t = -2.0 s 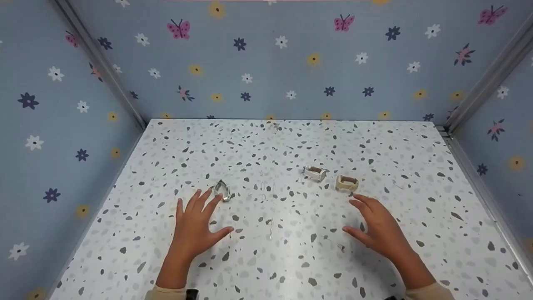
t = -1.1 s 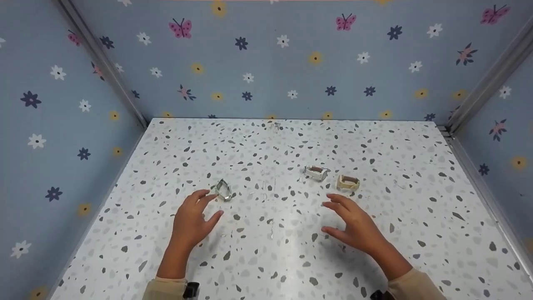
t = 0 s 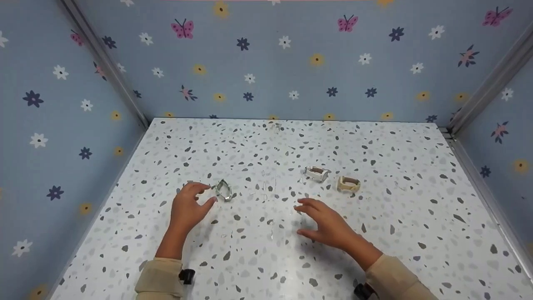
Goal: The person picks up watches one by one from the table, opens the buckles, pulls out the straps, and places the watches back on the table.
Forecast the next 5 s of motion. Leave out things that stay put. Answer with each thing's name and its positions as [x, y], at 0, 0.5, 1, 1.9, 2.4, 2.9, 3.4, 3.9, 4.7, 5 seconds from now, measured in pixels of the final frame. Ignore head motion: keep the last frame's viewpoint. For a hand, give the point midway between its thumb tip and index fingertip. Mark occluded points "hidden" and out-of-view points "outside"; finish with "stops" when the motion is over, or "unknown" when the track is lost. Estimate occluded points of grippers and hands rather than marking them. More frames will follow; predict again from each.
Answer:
pale green wristwatch: [223, 190] [223, 190] [223, 190] [224, 190] [226, 193] [238, 196] [254, 200] [270, 208] [281, 213] [282, 210]
left hand: [208, 190] [210, 188] [213, 185] [215, 181] [216, 182] [228, 184] [245, 189] [261, 197] [273, 203] [271, 200]
right hand: [290, 216] [280, 212] [275, 207] [273, 197] [274, 194] [279, 192] [278, 195] [278, 201] [280, 206] [282, 205]

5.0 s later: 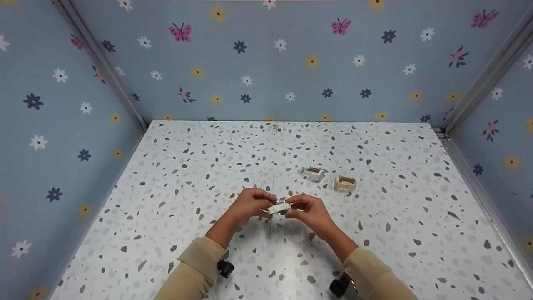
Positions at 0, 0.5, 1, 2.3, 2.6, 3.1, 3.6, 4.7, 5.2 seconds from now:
pale green wristwatch: [280, 208] [287, 205] [293, 206] [294, 211] stops
left hand: [269, 199] [274, 199] [280, 199] [284, 201] [284, 202] [282, 202] [282, 199] [281, 203] [284, 204]
right hand: [280, 204] [287, 202] [292, 205] [290, 207] [291, 209] [292, 210] [295, 210] stops

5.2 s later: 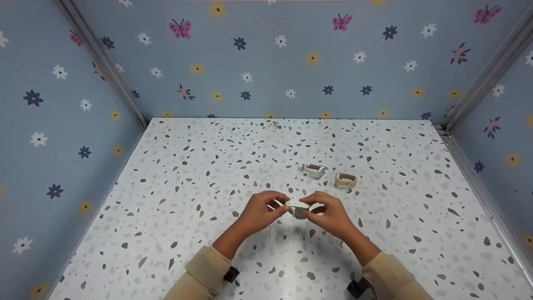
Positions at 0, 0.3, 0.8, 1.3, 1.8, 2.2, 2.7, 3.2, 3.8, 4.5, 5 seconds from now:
right hand: [296, 203] [295, 207] [295, 209] [299, 209] [300, 210] [300, 211] [301, 211] [299, 214] [301, 215] stops

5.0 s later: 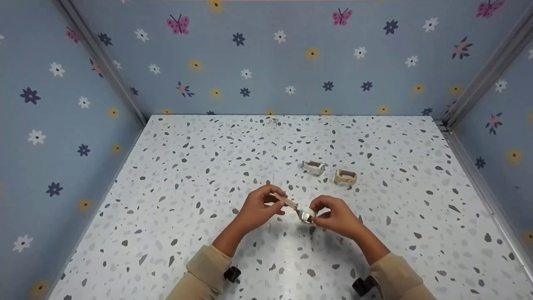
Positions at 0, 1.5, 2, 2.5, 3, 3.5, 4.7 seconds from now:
left hand: [279, 195] [285, 196] [286, 196] [283, 194] [278, 185] [279, 185] [290, 204]
right hand: [304, 211] [293, 205] [295, 206] [296, 205] [299, 204] [298, 205] [304, 205]

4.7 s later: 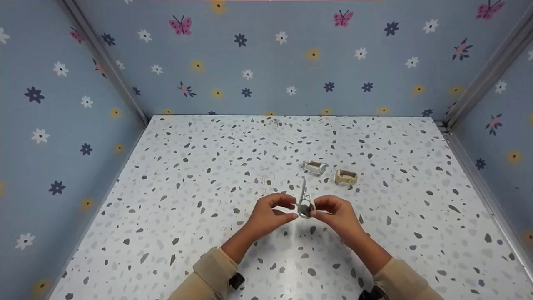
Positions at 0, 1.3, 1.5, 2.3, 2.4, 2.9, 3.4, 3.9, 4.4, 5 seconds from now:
pale green wristwatch: [305, 207] [303, 212] [303, 213] [303, 214] [303, 214] [303, 215] [300, 216] [300, 214] [297, 213] [291, 210]
left hand: [291, 204] [293, 206] [294, 208] [295, 212] [295, 212] [293, 212] [289, 211] [287, 211] [283, 208] [280, 197]
right hand: [304, 205] [302, 203] [301, 204] [302, 206] [302, 205] [304, 205] [307, 201] [310, 200] [314, 199] [314, 208]

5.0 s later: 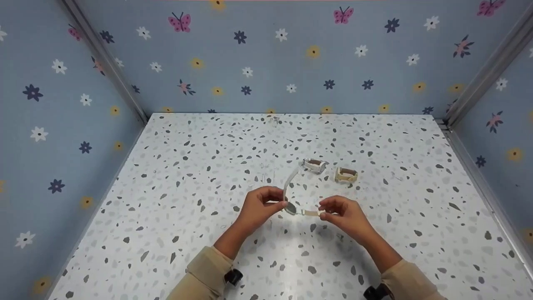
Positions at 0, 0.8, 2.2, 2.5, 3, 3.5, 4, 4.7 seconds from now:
pale green wristwatch: [291, 208] [296, 203] [296, 197] [293, 199] [283, 197] [270, 195] [257, 193] [243, 190]
left hand: [280, 195] [284, 186] [286, 187] [283, 188] [272, 188] [259, 185] [246, 184] [234, 181]
right hand: [314, 206] [295, 204] [294, 198] [293, 201] [300, 200] [316, 193] [330, 187] [343, 181]

